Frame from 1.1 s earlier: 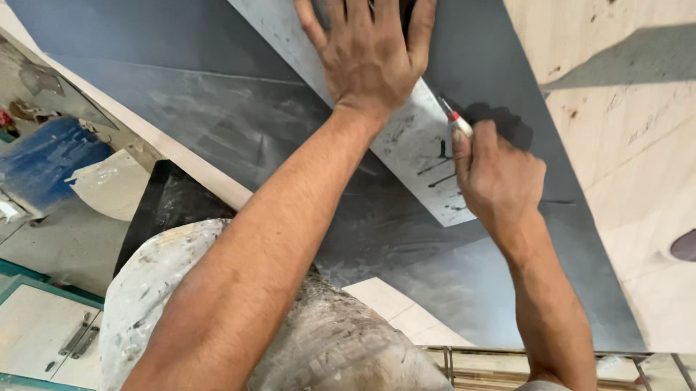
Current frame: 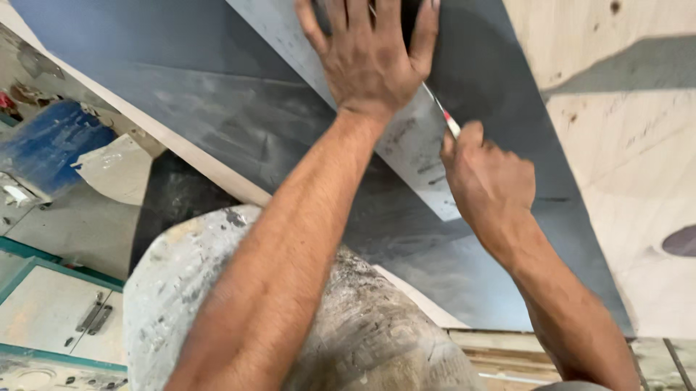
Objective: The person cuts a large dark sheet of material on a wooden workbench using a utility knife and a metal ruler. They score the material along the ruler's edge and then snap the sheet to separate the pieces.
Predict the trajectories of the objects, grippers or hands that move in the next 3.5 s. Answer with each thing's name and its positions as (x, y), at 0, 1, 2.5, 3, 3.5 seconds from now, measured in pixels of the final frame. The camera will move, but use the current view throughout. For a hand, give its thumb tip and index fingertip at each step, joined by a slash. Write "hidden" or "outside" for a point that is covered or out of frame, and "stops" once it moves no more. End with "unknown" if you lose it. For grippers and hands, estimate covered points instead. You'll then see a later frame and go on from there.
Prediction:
white and red utility knife: (451, 123) (454, 130) (458, 134) (462, 125) (457, 138)
left hand: outside (434, 14)/outside unknown
right hand: (448, 138)/(474, 156) (447, 145)/(473, 164) (449, 150)/(476, 162) (454, 129)/(476, 144) (451, 152)/(477, 167)

